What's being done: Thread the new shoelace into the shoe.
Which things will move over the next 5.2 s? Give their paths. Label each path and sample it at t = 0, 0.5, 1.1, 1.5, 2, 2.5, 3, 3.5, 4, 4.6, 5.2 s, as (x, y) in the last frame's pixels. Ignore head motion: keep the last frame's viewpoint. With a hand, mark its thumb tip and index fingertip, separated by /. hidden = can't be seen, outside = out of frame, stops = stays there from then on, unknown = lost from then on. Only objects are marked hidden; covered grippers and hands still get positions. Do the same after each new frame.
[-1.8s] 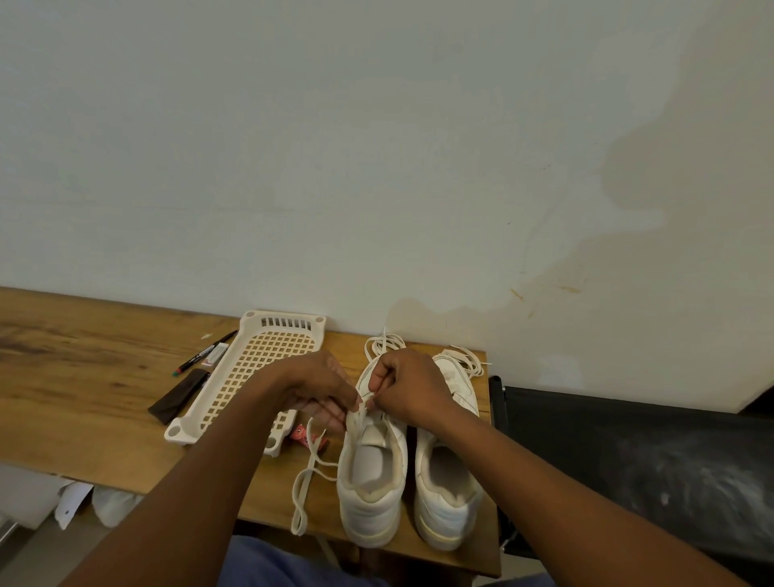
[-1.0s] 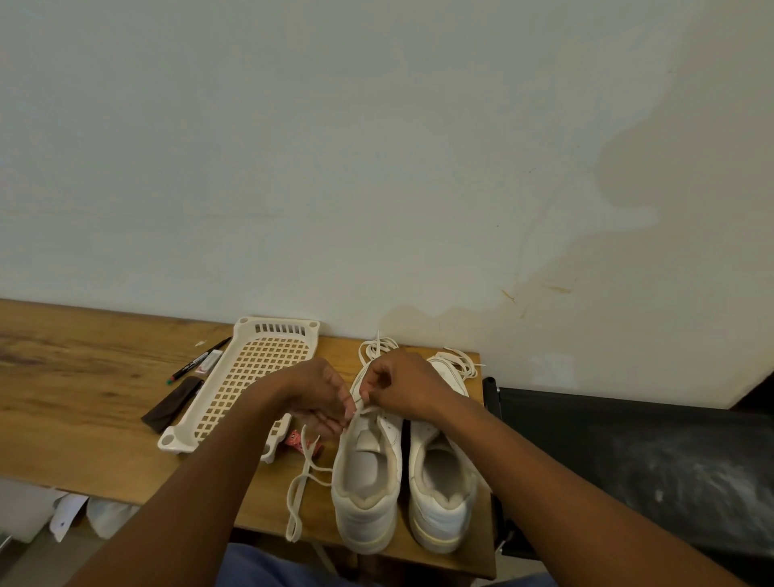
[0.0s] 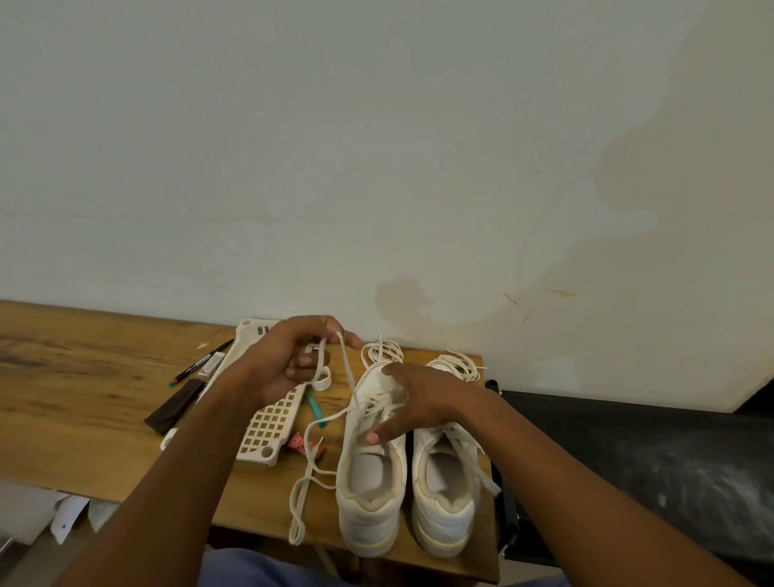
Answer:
white flat shoelace: (343, 387) (331, 415) (343, 393) (334, 421) (340, 417) (353, 304) (345, 335) (362, 366) (365, 365) (351, 393) (370, 415)
left hand: (339, 333)/(344, 346) (356, 391)/(348, 396) (346, 342)/(338, 365) (328, 430)/(331, 407) (363, 386)/(349, 396) (275, 282)/(277, 309) (261, 283)/(269, 288) (352, 333)/(361, 332) (335, 310)/(346, 295) (374, 362)/(376, 356) (372, 409)/(377, 410)
right hand: (370, 438)/(381, 372) (370, 436)/(384, 369) (367, 430)/(375, 376) (392, 373)/(376, 364) (391, 375)/(374, 365) (395, 317)/(388, 320) (403, 344)/(405, 341) (384, 333)/(377, 339) (372, 345)/(368, 340) (387, 420)/(398, 419) (406, 418)/(402, 417)

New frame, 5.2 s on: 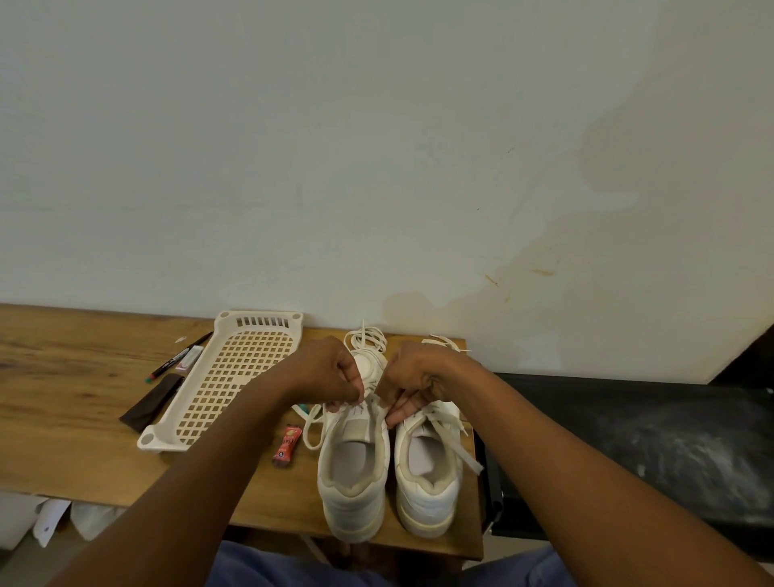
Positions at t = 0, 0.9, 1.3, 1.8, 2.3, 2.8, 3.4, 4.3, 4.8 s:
white flat shoelace: (351, 402) (352, 402) (357, 401) (386, 374) (371, 366) (364, 388) (370, 385) (374, 387) (353, 393)
left hand: (353, 396)/(357, 396) (361, 399)/(344, 411) (366, 394)/(364, 391) (367, 405)/(379, 368) (371, 421)/(370, 361) (362, 422)/(365, 355) (364, 423)/(378, 362) (356, 403)/(334, 408) (323, 410)/(329, 411)
right hand: (388, 403)/(384, 403) (386, 404)/(386, 405) (382, 406)/(380, 403) (400, 299)/(401, 300) (382, 327)/(378, 334) (375, 385)/(380, 388) (382, 383)/(388, 386) (411, 347)/(386, 317) (359, 362)/(334, 350)

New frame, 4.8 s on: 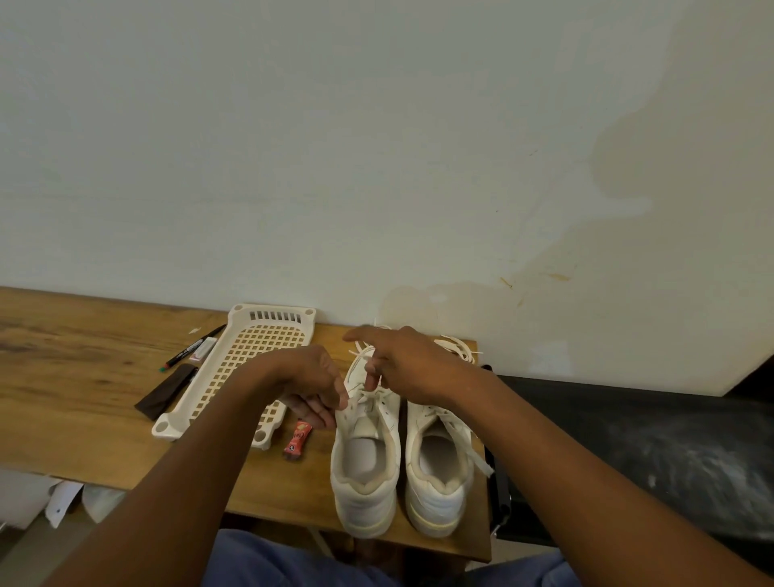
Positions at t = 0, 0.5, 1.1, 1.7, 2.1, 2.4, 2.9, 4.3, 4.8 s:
white flat shoelace: (366, 390) (353, 400) (351, 402) (336, 404) (327, 389) (334, 403) (336, 404) (328, 402) (325, 414)
left hand: (335, 406)/(341, 407) (332, 405)/(341, 408) (335, 405)/(341, 407) (327, 382)/(336, 378) (331, 350)/(336, 351) (336, 393)/(337, 395) (352, 394)/(339, 394) (322, 388)/(301, 401) (329, 410)/(321, 427)
right hand: (374, 360)/(349, 346) (367, 400)/(369, 404) (351, 407)/(363, 404) (361, 442)/(361, 353) (364, 446)/(365, 343) (363, 443)/(367, 343) (363, 438)/(371, 351) stops

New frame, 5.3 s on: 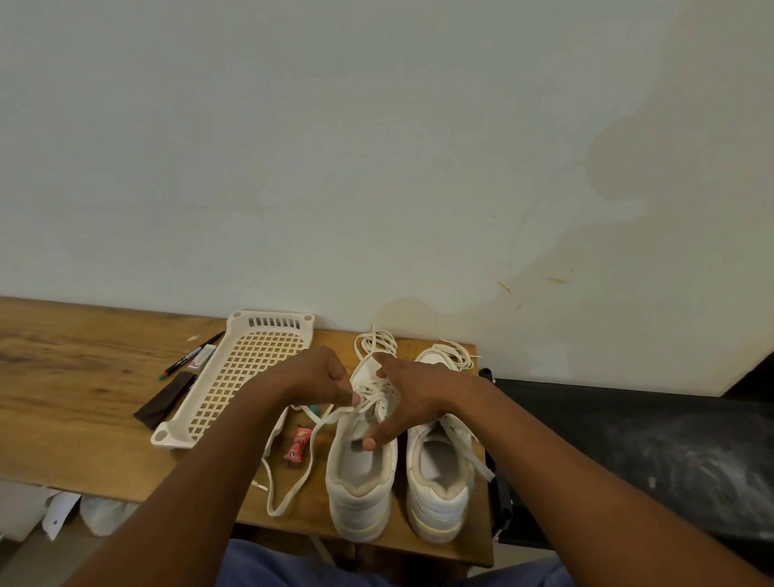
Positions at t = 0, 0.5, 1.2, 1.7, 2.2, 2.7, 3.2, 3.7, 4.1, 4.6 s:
white flat shoelace: (329, 416) (331, 409) (343, 379) (356, 361) (360, 378) (349, 375) (339, 405) (337, 422) (340, 419) (350, 413)
left hand: (356, 402)/(352, 402) (344, 350)/(339, 375) (336, 281)/(341, 317) (301, 273)/(306, 305) (333, 293)/(334, 325) (316, 283)/(312, 298) (363, 388)/(366, 379) (367, 414)/(363, 409) (370, 414)/(371, 411) (379, 410)/(381, 408)
right hand: (367, 443)/(371, 355) (367, 445)/(370, 357) (361, 441)/(366, 354) (387, 310)/(378, 331) (381, 320)/(381, 340) (364, 381)/(397, 385) (392, 411)/(397, 414) (393, 407)/(391, 414) stops

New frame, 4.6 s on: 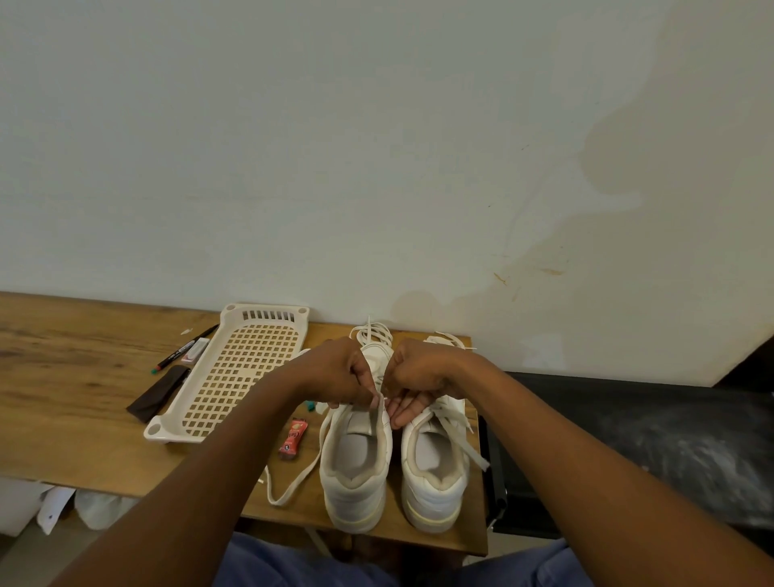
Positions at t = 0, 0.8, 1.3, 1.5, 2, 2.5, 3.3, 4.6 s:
white flat shoelace: (345, 405) (368, 389) (373, 384) (370, 388) (375, 385) (372, 389) (365, 390) (340, 416)
left hand: (374, 402)/(375, 399) (379, 414)/(385, 345) (378, 413)/(387, 355) (377, 411)/(388, 355) (375, 420)/(389, 364) (369, 416)/(385, 363) (346, 412)/(336, 412) (329, 405)/(333, 408)
right hand: (393, 398)/(389, 406) (393, 377)/(401, 380) (380, 347)/(396, 342) (384, 399)/(389, 390) (410, 356)/(414, 349) (397, 395)/(406, 402) (379, 372)/(368, 354) (346, 407)/(350, 408)

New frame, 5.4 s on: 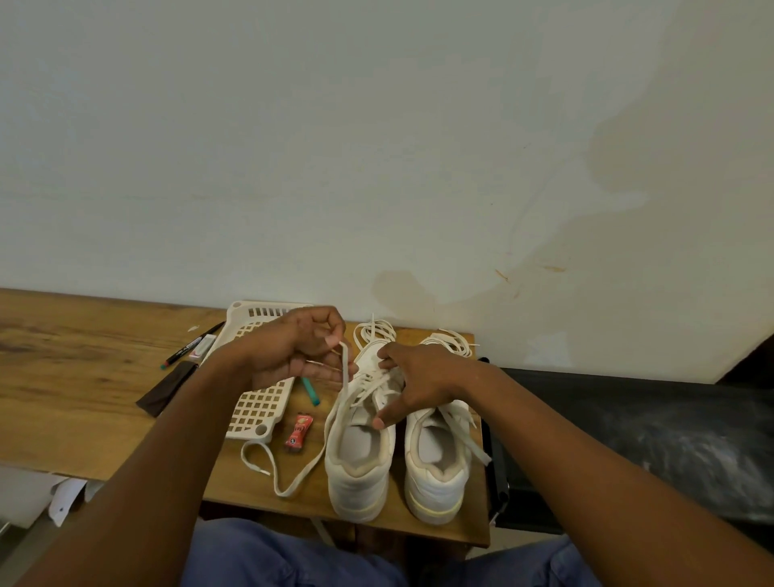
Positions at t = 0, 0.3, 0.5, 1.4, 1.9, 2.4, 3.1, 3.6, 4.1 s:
white flat shoelace: (346, 390) (338, 398) (340, 399) (334, 405) (327, 410) (329, 411) (334, 362) (346, 359) (351, 359)
left hand: (342, 341)/(341, 339) (343, 367)/(339, 374) (339, 391)/(333, 397) (344, 395)/(331, 405) (331, 407)/(311, 420) (347, 397)/(347, 394) (364, 293)/(353, 333) (359, 290)/(352, 329) (312, 267)/(313, 295)
right hand: (375, 424)/(377, 355) (375, 424)/(377, 351) (376, 424)/(379, 351) (376, 423)/(377, 356) (374, 425)/(376, 357) (374, 426)/(374, 357) (344, 334)/(346, 351) (359, 314)/(368, 326) (379, 319)/(379, 303)

